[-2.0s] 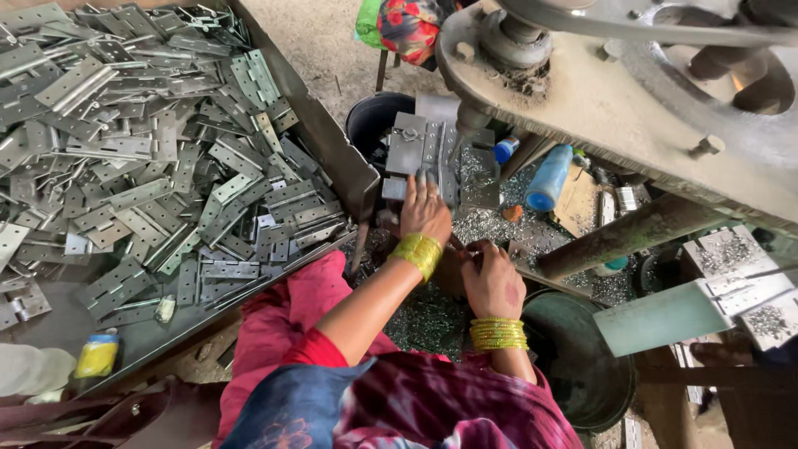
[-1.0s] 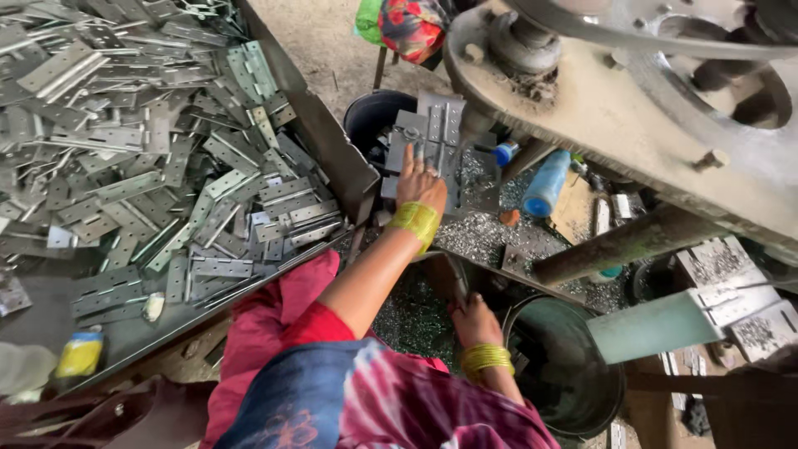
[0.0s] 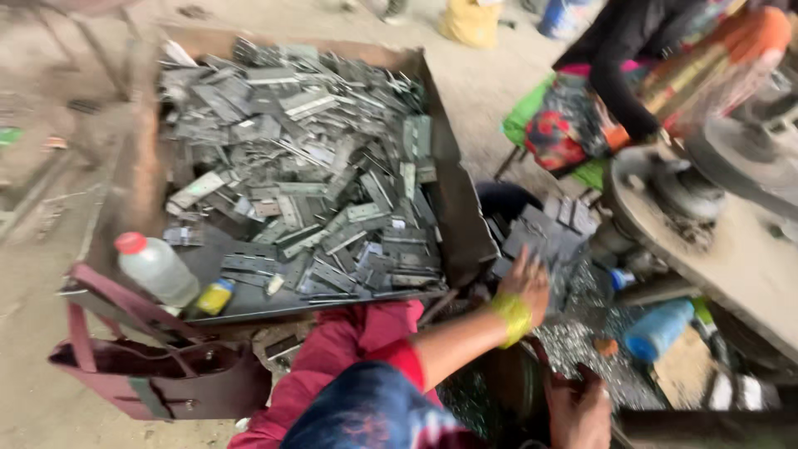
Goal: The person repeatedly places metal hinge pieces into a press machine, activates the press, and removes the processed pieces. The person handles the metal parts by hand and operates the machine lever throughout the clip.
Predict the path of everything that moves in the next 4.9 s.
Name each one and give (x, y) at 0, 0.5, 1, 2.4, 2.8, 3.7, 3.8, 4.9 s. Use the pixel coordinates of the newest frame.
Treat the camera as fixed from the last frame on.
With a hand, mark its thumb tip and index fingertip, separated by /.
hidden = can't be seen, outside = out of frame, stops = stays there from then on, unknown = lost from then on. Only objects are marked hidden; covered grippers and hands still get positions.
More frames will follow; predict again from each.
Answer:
bent metal machine lever: (544, 362) (560, 368) (552, 356) (524, 393) (523, 391) (555, 381) (560, 368) (553, 357)
steel hinge: hidden (562, 282) (560, 289) (563, 269) (567, 259) (573, 242) stops
left hand: (531, 307)/(533, 289) (572, 296)/(571, 291) (535, 309)/(531, 301) (545, 287)/(542, 282) (542, 283)/(541, 273) (462, 298)/(475, 288) (461, 299)/(469, 289) (516, 311)/(526, 285)
right hand: (556, 375)/(579, 366) (576, 361)/(588, 360) (558, 360)/(568, 356) (513, 410)/(527, 418) (512, 412)/(526, 418) (582, 381)/(593, 380) (587, 361)/(600, 362) (562, 360)/(575, 367)

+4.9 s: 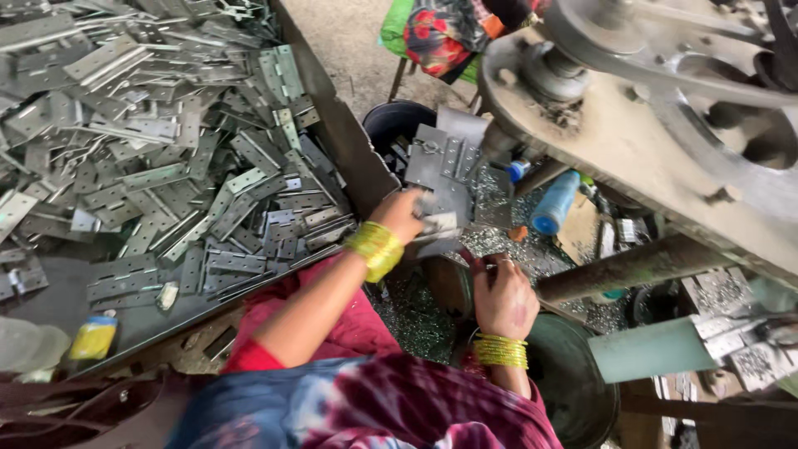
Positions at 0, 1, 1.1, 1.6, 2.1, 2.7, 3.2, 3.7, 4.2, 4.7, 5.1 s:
bent metal machine lever: (471, 262) (466, 292) (471, 290) (465, 298) (461, 297) (467, 288) (499, 250) (475, 263) (469, 285) stops
steel hinge: (436, 226) (452, 192) (457, 190) (459, 181) (458, 162) (454, 151) hidden hidden hidden hidden hidden
steel hinge: hidden hidden hidden hidden hidden hidden (486, 174) (460, 191) (458, 189) (457, 179) (460, 165)
left hand: (431, 229)/(434, 201) (449, 215)/(444, 201) (447, 218)/(444, 203) (458, 202)/(453, 188) (456, 191)/(454, 178) (451, 189)/(455, 169) (486, 196)/(484, 195) (453, 216)/(444, 216) (456, 211)/(444, 201) (454, 211)/(446, 207) (458, 193)/(451, 193)
right hand: (478, 262)/(491, 263) (457, 318)/(471, 313) (462, 311)/(480, 311) (462, 312)/(476, 314) (457, 316)/(471, 316) (464, 310)/(478, 305) (502, 252)/(511, 245) (490, 263)/(501, 258) (464, 302)/(480, 299) (467, 311)/(479, 312) (471, 308)/(483, 308)

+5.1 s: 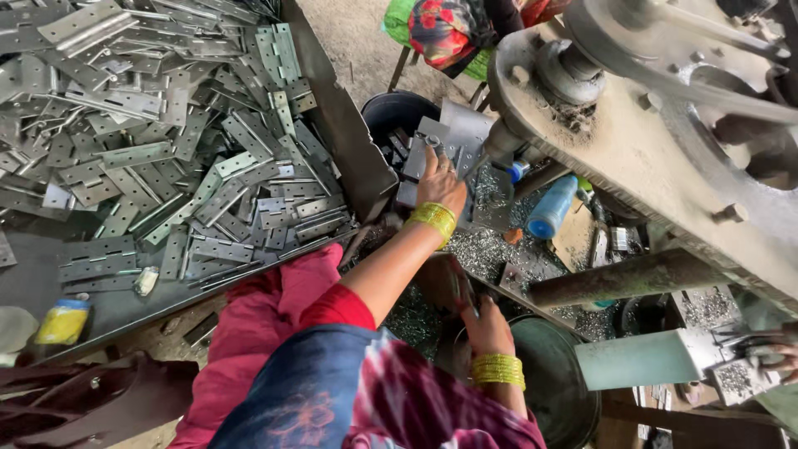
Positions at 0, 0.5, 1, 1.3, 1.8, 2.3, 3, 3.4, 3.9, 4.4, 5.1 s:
bent metal machine lever: (464, 287) (462, 285) (466, 284) (464, 255) (465, 257) (461, 252) (464, 271) (464, 266) (464, 267) (462, 272) (458, 290)
steel hinge: (460, 162) (462, 153) (461, 146) stops
steel hinge: hidden hidden hidden (304, 199) (300, 198) (304, 199) (451, 195) (447, 193) (449, 188) (449, 192) (451, 180)
left hand: (455, 191)/(448, 190) (457, 182)/(453, 172) (414, 230)/(420, 217) (321, 205)/(320, 189) (308, 204)/(307, 196) (297, 211)/(297, 198) (464, 238)/(447, 216) (449, 219)/(445, 204) (453, 207)/(442, 197) (458, 234)/(450, 224) (446, 215)/(443, 209)
right hand: (461, 308)/(472, 308) (461, 311)/(474, 312) (471, 306)/(488, 299) (482, 270)/(491, 269) (480, 273)/(491, 270) (468, 271)/(477, 267) (462, 296)/(479, 281) (462, 294)/(479, 281) (463, 293)/(479, 281) (455, 298)/(480, 279) (455, 308)/(468, 312)

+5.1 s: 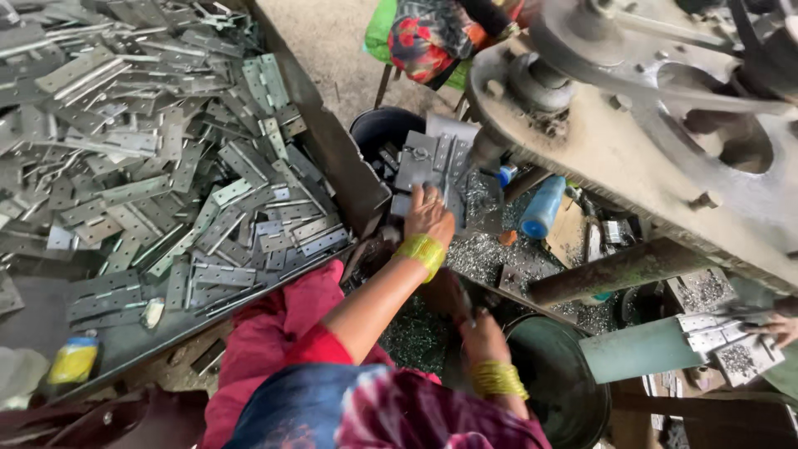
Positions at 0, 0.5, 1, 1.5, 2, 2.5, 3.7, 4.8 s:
bent metal machine lever: (459, 297) (459, 287) (458, 295) (452, 310) (462, 269) (460, 263) (458, 286) (454, 302)
steel hinge: (441, 190) (445, 186) (445, 172) (448, 161) hidden hidden hidden hidden
steel hinge: hidden hidden hidden hidden (445, 228) (445, 206) (448, 184) (450, 161)
left hand: (440, 224)/(436, 218) (445, 213)/(441, 202) (444, 197)/(442, 185) (446, 188)/(443, 173) (435, 239)/(443, 227) (439, 228)/(436, 221) (446, 213)/(437, 208) (449, 204)/(441, 191)
right hand: (457, 315)/(470, 318) (461, 312)/(475, 312) (461, 312)/(476, 312) (452, 329)/(462, 327) (478, 274)/(489, 268) (471, 268)/(479, 263) (462, 312)/(473, 315) (448, 333)/(458, 329)

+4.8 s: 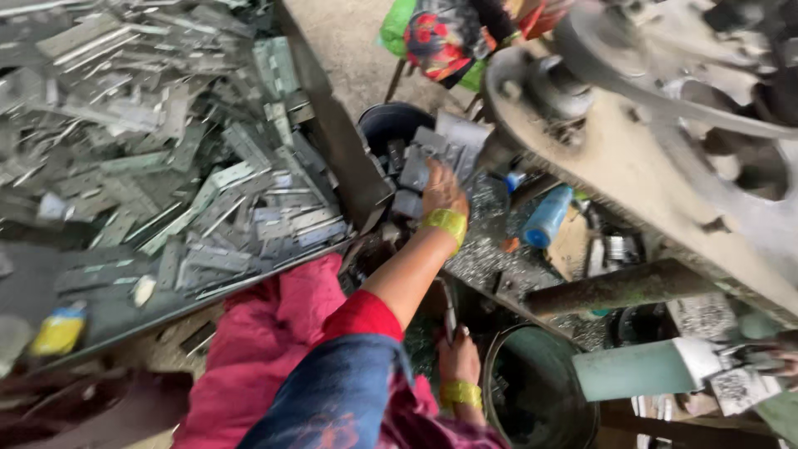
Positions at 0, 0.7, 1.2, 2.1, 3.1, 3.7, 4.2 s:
bent metal machine lever: (449, 306) (425, 261) (431, 264) (464, 289) (459, 295) (453, 311) (475, 295)
steel hinge: hidden (287, 213) (267, 217) (450, 201) (452, 172) (457, 160) hidden
left hand: (453, 206)/(446, 192) (314, 217)/(314, 203) (277, 227)/(281, 223) (442, 225)/(436, 221) (447, 196)/(441, 191) (452, 195)/(451, 180) (451, 239)/(460, 240)
right hand: (440, 336)/(450, 333) (476, 259)/(492, 257) (469, 271)/(480, 270) (450, 301)/(471, 286) (458, 316)/(472, 317) (437, 332)/(453, 329) (475, 274)/(493, 264)

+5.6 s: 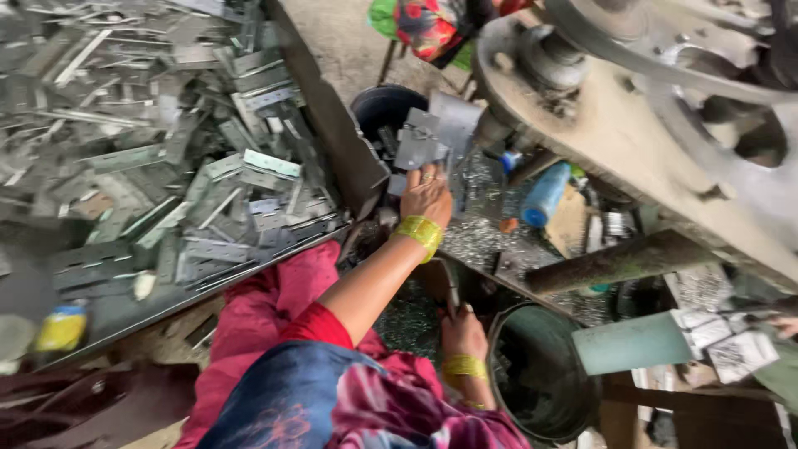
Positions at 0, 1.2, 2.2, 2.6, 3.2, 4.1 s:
bent metal machine lever: (450, 289) (397, 306) (397, 306) (397, 306) (397, 306) (484, 268)
steel hinge: (444, 178) (445, 145) stops
small stack of steel hinges: hidden hidden (256, 233) (291, 249) (340, 254) (442, 191)
left hand: (444, 186)/(439, 169) (422, 200)/(429, 189) (265, 221)/(246, 216) (274, 254)/(265, 238) (324, 261)/(316, 245) (450, 209)/(435, 194)
right hand: (439, 309)/(455, 309) (390, 359)/(383, 328) (368, 387)/(345, 368) (351, 363)/(328, 346) (361, 283)/(353, 268) (478, 278)/(477, 264)

